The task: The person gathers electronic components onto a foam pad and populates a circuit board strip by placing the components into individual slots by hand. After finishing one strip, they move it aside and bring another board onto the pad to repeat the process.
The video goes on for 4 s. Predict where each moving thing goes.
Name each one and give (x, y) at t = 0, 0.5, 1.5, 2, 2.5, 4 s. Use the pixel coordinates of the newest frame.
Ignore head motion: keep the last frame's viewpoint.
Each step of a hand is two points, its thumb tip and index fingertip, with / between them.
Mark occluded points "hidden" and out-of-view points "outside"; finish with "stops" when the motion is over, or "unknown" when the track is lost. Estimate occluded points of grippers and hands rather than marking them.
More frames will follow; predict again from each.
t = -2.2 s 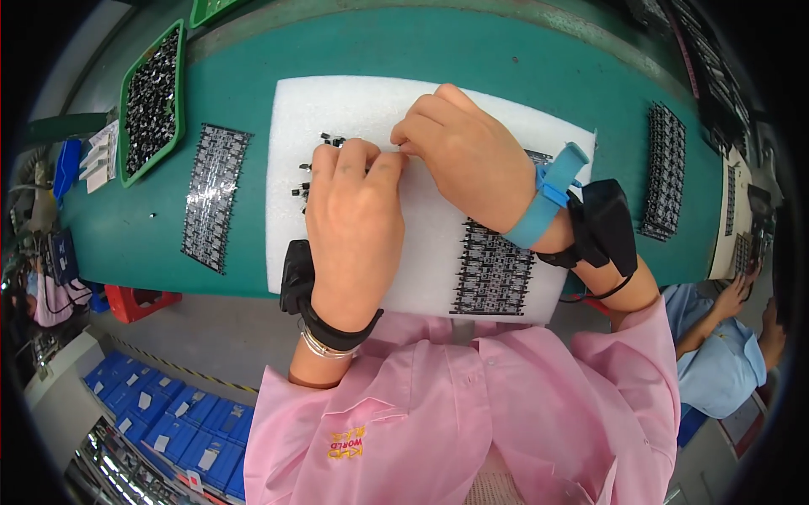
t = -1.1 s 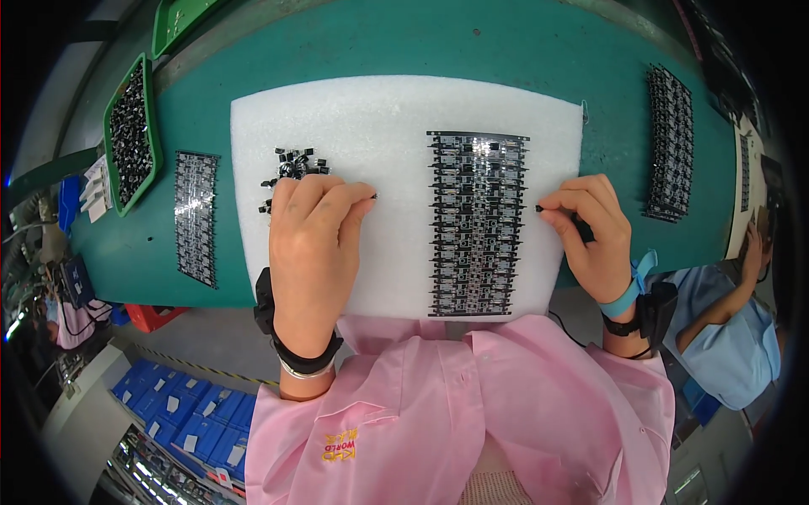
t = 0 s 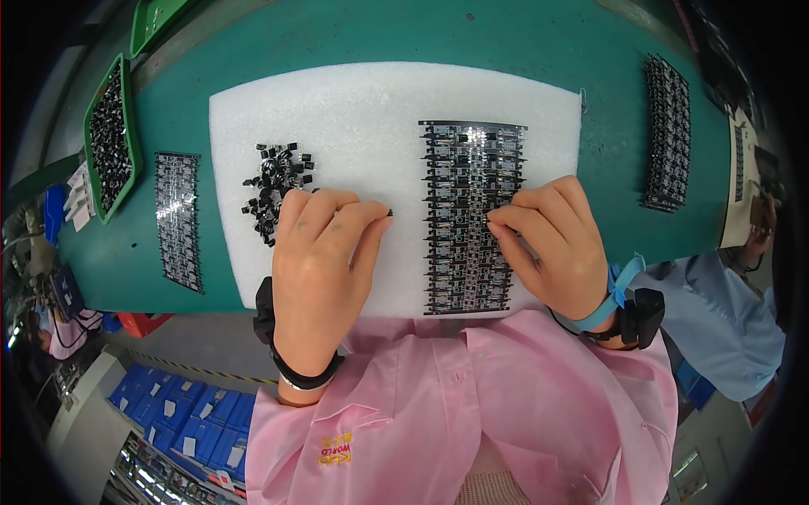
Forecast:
left hand: (375, 222)/(374, 210) (376, 222)/(377, 210) (442, 232)/(455, 215) (442, 235)/(455, 216) (434, 241)/(456, 216) (327, 195)/(317, 173)
right hand: (501, 225)/(501, 212) (506, 226)/(508, 209) (520, 219)/(528, 207) (522, 220)/(530, 208) (523, 220)/(530, 209) (373, 178)/(363, 165)

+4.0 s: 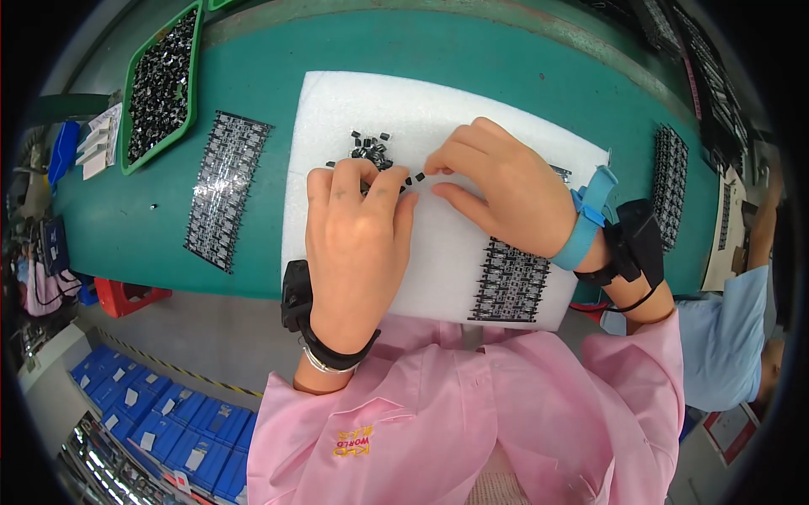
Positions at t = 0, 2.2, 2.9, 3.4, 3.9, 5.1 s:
small black capacitor: (408, 182) (457, 250) (457, 251) (459, 249) (462, 249) hidden
small black capacitor: (420, 177) hidden (524, 258) (525, 258) (527, 259) hidden
left hand: (400, 197)/(399, 174) (441, 258)/(447, 246) (443, 258)/(450, 245) (446, 257)/(453, 243) (446, 256)/(455, 241) (487, 265)/(501, 250)

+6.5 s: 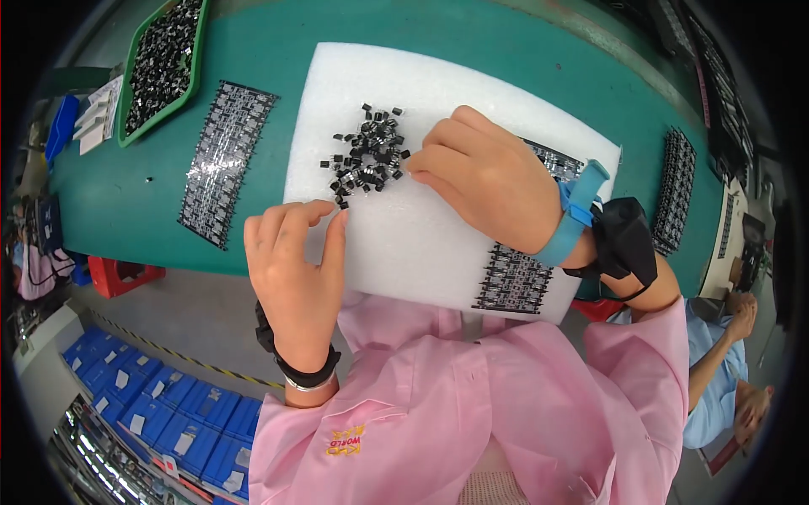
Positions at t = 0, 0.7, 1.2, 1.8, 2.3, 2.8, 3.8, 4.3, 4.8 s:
small black capacitor: (343, 205) (362, 220) (372, 225) (365, 228) (431, 239) (427, 233) hidden hidden hidden
small black capacitor: hidden hidden (433, 200) (447, 208) (537, 275) (527, 261) hidden hidden hidden
left hand: (336, 218)/(327, 209) (351, 227)/(346, 218) (380, 233)/(357, 240) (366, 239)/(358, 232) (422, 247)/(423, 234) (411, 242)/(421, 226) (474, 266)/(491, 252) (487, 265)/(504, 252) (480, 272)/(503, 251)
right hand: (425, 179)/(423, 169) (452, 205)/(437, 191) (450, 207)/(443, 191) (465, 215)/(459, 202) (544, 278)/(551, 267) (532, 271)/(540, 257) (548, 260)/(561, 247) (543, 260)/(556, 250) unknown

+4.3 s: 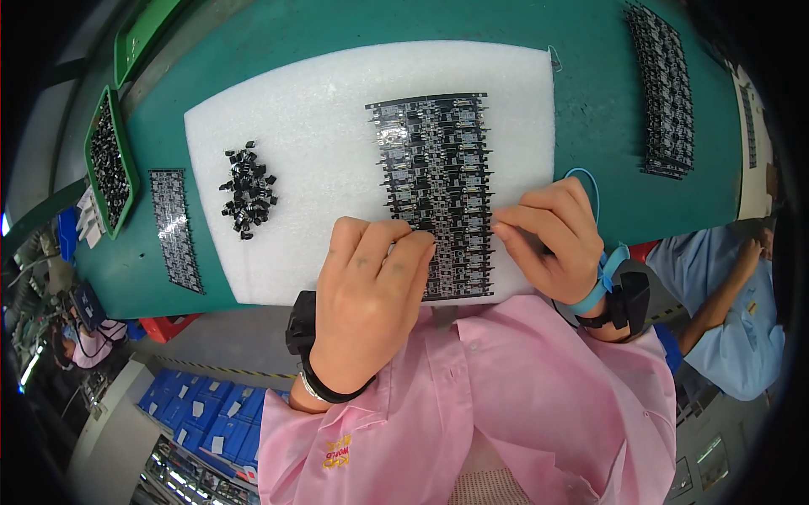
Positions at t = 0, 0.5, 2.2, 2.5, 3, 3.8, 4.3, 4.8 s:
small black capacitor: hidden hidden hidden hidden hidden (529, 159) (534, 166) (523, 195)
left hand: (419, 251)/(426, 234) (411, 261)/(424, 235) (272, 220)/(247, 208) (284, 233)/(266, 216) (297, 228)/(283, 214) (312, 229)/(300, 219) (312, 245)/(300, 232) (306, 242)/(298, 234)

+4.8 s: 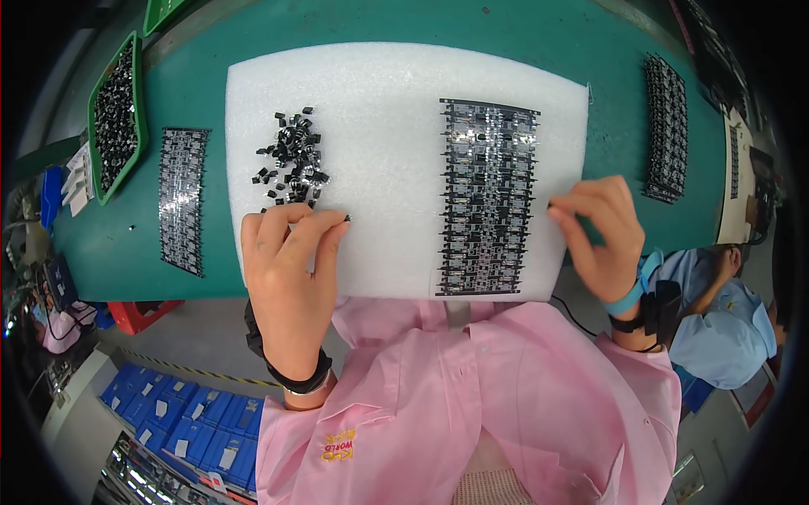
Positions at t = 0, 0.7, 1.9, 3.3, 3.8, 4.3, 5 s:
small black capacitor: (550, 205) (496, 252) hidden hidden hidden hidden hidden
left hand: (335, 228)/(331, 218) (347, 240)/(341, 229) (455, 263)/(465, 250) (456, 263)/(465, 248) (455, 264)/(468, 250) (455, 269)/(467, 253) (308, 234)/(296, 220)
right hand: (555, 213)/(559, 200) (506, 261)/(506, 247) (532, 219)/(540, 209) (529, 221)/(539, 210) (529, 221)/(540, 210) (530, 220)/(539, 212) (418, 172)/(412, 154)

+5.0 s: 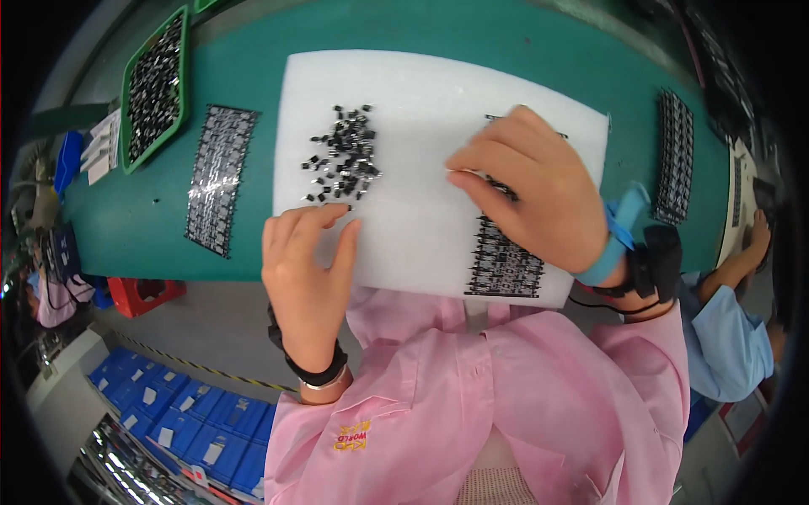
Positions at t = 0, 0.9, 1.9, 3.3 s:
small black capacitor: (349, 207) (377, 226) (380, 231) (441, 254)
small black capacitor: hidden (382, 176) (421, 194) (518, 273)
left hand: (346, 226)/(338, 211) (370, 234)/(364, 225) (374, 241)/(369, 233) (426, 260)/(432, 251)
right hand: (463, 177)/(461, 160) (395, 186)/(391, 172) (439, 200)/(434, 190) (528, 279)/(529, 270)

